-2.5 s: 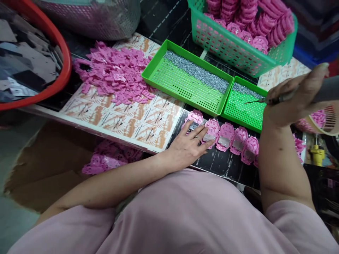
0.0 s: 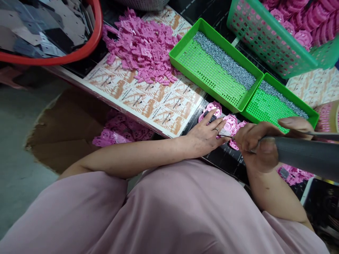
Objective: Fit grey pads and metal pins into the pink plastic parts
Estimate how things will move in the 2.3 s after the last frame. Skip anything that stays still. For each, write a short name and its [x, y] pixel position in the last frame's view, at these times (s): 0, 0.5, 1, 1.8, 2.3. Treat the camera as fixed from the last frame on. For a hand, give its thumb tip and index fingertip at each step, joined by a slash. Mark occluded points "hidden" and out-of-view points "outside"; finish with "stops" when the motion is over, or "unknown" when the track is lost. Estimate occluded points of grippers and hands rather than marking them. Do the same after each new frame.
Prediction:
grey electric screwdriver: hidden outside outside outside [301, 136]

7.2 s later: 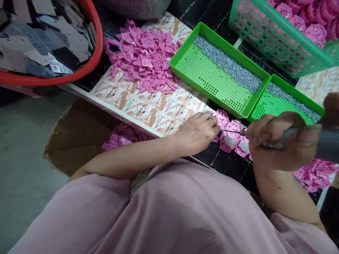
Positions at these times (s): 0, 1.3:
grey electric screwdriver: [302, 140] [298, 145]
right hand: [300, 125]/[270, 145] [288, 131]/[264, 147]

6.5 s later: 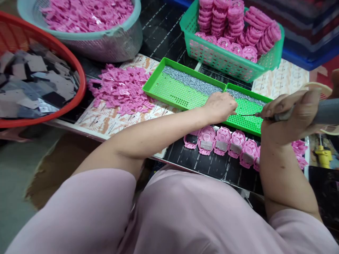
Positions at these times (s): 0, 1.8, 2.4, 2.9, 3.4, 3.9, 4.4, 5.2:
grey electric screwdriver: hidden [239, 133] [219, 151] [217, 155] [214, 158] [211, 161] [207, 163] [204, 149]
left hand: [234, 111]/[228, 112] [192, 143]/[189, 143] [187, 144]/[195, 134] [188, 147]/[194, 134] [185, 146]/[192, 136] [185, 148]/[193, 137] [182, 147]/[198, 137] [184, 142]/[187, 142]

